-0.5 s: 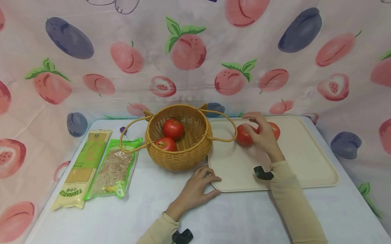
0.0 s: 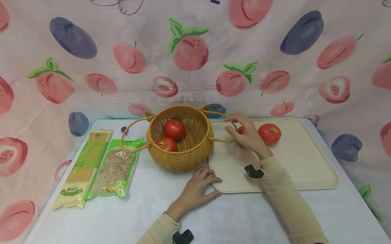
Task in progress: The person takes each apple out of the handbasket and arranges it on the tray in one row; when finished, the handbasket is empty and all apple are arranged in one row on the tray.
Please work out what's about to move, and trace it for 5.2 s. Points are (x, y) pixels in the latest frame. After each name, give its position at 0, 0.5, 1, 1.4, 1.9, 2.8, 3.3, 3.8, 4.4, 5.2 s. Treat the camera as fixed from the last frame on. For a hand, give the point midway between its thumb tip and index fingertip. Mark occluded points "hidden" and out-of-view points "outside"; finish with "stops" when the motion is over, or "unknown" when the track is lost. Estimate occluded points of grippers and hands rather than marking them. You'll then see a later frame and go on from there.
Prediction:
right hand: (226, 125) (214, 126) (201, 128) (193, 133) (183, 141) (170, 148) (165, 150) (166, 150) (167, 152) (170, 154)

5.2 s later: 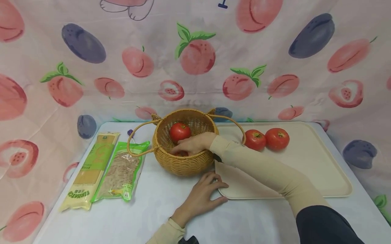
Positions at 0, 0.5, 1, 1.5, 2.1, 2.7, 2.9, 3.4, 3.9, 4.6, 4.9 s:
red apple: (179, 151) (179, 150) (178, 148) (184, 142) (196, 136) (204, 131) (208, 130) (218, 128) (225, 128) (242, 135) (248, 134)
right hand: (176, 158) (174, 156) (174, 153) (180, 144) (190, 137) (200, 130) (204, 129) (215, 127) (223, 127) (240, 132) (246, 132)

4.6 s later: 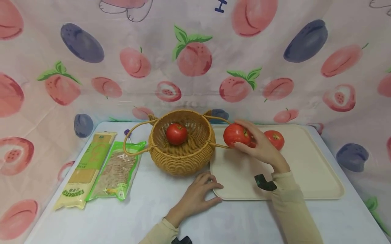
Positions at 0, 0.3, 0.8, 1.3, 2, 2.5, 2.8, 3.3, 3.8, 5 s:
red apple: (236, 136) (243, 135) (251, 136) (260, 132) (273, 130) (280, 130) (284, 130) (290, 132) (295, 133) (293, 139)
right hand: (236, 133) (241, 133) (248, 133) (257, 130) (270, 128) (277, 126) (282, 125) (287, 126) (294, 125) (292, 133)

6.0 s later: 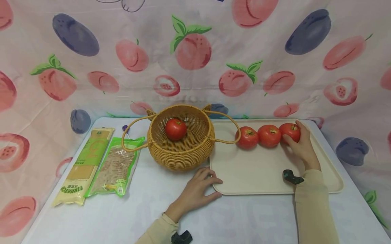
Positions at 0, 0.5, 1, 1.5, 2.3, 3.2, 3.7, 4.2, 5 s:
right hand: (293, 127) (293, 126) (288, 123) (275, 119) (235, 124) (205, 123) (194, 126) (183, 128) (175, 131)

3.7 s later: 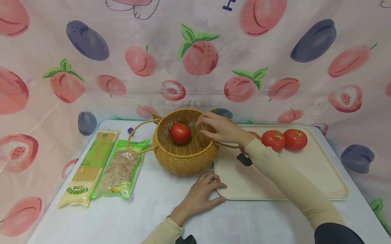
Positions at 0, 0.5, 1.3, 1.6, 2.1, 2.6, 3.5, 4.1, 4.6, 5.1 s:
red apple: (181, 133) (181, 133) (179, 134) (179, 137) (183, 140) (185, 142) (187, 145) (185, 139) (189, 133) (199, 127)
right hand: (199, 130) (188, 132) (180, 134) (179, 140) (181, 146) (183, 148) (185, 150) (180, 142) (184, 135) (193, 128)

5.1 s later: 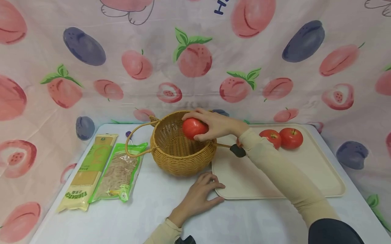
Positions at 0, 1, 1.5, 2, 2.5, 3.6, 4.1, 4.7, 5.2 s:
red apple: (195, 127) (223, 125) (238, 126) (250, 128) (262, 126) (283, 127) (294, 126) (303, 125) (310, 127)
right hand: (190, 129) (218, 126) (234, 128) (245, 129) (258, 126) (277, 126) (288, 123) (301, 124) (307, 125)

